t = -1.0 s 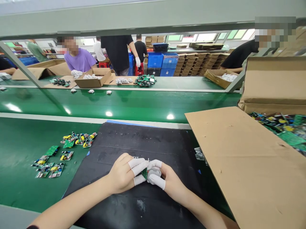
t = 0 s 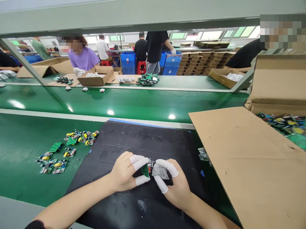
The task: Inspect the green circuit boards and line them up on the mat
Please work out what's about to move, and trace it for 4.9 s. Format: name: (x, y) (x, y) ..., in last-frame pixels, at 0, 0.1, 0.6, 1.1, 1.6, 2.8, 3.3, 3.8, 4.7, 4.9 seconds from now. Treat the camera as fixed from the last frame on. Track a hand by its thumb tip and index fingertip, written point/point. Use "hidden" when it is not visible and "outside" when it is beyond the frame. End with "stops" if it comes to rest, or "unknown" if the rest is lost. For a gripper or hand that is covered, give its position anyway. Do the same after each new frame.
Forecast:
green circuit board: (146, 170) (146, 170) (145, 166) (145, 166) (144, 165) (142, 161) (146, 168) (149, 176) (146, 169) (146, 166)
gray putty lump: (160, 171) (160, 172) (154, 165) (158, 168) (157, 168) (153, 166) (154, 172) (154, 175) (155, 171) (158, 172)
left hand: (149, 175)/(148, 160) (148, 175)/(148, 160) (146, 169)/(146, 156) (146, 169)/(146, 156) (145, 167)/(146, 155) (143, 161)/(144, 152) (147, 170)/(147, 160) (146, 175)/(149, 166) (149, 171)/(149, 160) (148, 169)/(148, 157)
right hand: (158, 171)/(156, 162) (159, 172)/(156, 164) (157, 166)/(150, 163) (155, 166)/(154, 166) (156, 172)/(155, 161) (152, 166)/(151, 169) (150, 171)/(149, 170) (149, 178)/(148, 173) (153, 169)/(151, 168) (157, 169)/(154, 166)

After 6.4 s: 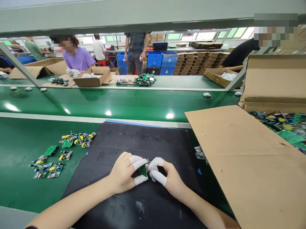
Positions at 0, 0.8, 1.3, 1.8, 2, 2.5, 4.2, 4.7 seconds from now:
green circuit board: (143, 170) (143, 168) (143, 167) (143, 169) (143, 171) (143, 169) outside outside
gray putty lump: (153, 173) (161, 166) (153, 165) (151, 168) (150, 170) (154, 167) hidden hidden
left hand: (147, 173)/(146, 162) (144, 170)/(145, 158) (144, 169)/(145, 158) (147, 175)/(147, 161) (147, 175)/(146, 162) (147, 176)/(146, 161) outside/(123, 219) outside
right hand: (150, 169)/(151, 172) (168, 171)/(155, 155) (155, 168)/(149, 162) (152, 168)/(145, 161) (152, 170)/(144, 166) (154, 167)/(151, 165) unknown

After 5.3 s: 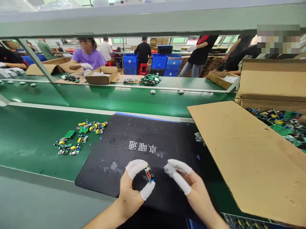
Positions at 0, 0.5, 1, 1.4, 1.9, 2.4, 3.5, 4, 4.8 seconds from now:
green circuit board: (149, 174) (151, 179) (152, 178) (153, 179) (154, 180) (154, 181) (155, 184) (154, 182) (154, 179)
gray putty lump: (170, 169) (163, 182) (163, 179) (167, 184) (165, 182) (164, 182) (165, 184) (168, 173) (166, 176)
left hand: (150, 179)/(146, 165) (151, 187)/(150, 167) (150, 181)/(152, 168) (152, 181)/(154, 168) (153, 182)/(154, 168) (154, 184)/(155, 169) (154, 185)/(156, 175) (154, 184)/(155, 170) (153, 183)/(155, 170)
right hand: (172, 169)/(169, 159) (166, 181)/(159, 169) (161, 180)/(158, 171) (160, 179)/(160, 178) (159, 177)/(157, 176) (158, 179)/(155, 176) (159, 184)/(153, 171) (167, 169)/(163, 166) (166, 176)/(164, 168)

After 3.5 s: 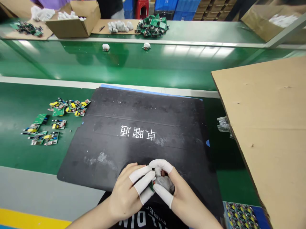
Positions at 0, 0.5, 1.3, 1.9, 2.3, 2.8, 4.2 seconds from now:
green circuit board: (152, 184) (150, 181) stops
gray putty lump: (164, 183) (169, 171) (165, 169) (157, 181) (159, 182) (158, 186) (162, 185)
left hand: (150, 184)/(153, 174) (149, 182)/(152, 169) (148, 181)/(152, 169) (147, 179)/(150, 165) (148, 179)/(150, 164) (149, 180)/(151, 166) (149, 183)/(152, 169)
right hand: (156, 183)/(150, 167) (169, 169)/(163, 162) (166, 169)/(164, 160) (166, 183)/(154, 178) (161, 179)/(155, 178) (162, 181)/(152, 179) (165, 182)/(156, 182)

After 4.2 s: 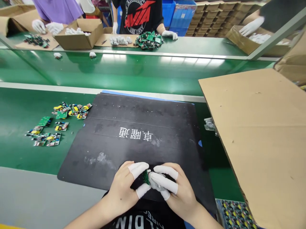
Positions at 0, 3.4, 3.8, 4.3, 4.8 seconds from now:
green circuit board: (146, 177) (137, 150) (142, 141) (111, 103) (106, 102)
gray putty lump: (157, 181) (215, 144) (215, 144) (215, 144) hidden
left hand: (146, 179)/(148, 165) (84, 156)/(75, 143) (94, 161)/(84, 146) (82, 103)/(81, 94) (86, 111)/(88, 106)
right hand: (160, 177)/(151, 176) (173, 156)/(170, 142) (137, 142)/(137, 133) (113, 105)/(108, 91) (109, 104)/(106, 97)

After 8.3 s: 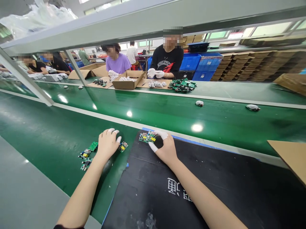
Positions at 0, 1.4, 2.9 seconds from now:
green circuit board: (123, 146) (139, 148) (167, 143)
green circuit board: hidden (114, 144) (124, 145)
left hand: (120, 137)/(121, 131) (141, 141)/(136, 142) (122, 148)/(126, 141)
right hand: (152, 141)/(154, 132) (141, 152)/(140, 136) (164, 145)/(168, 137)

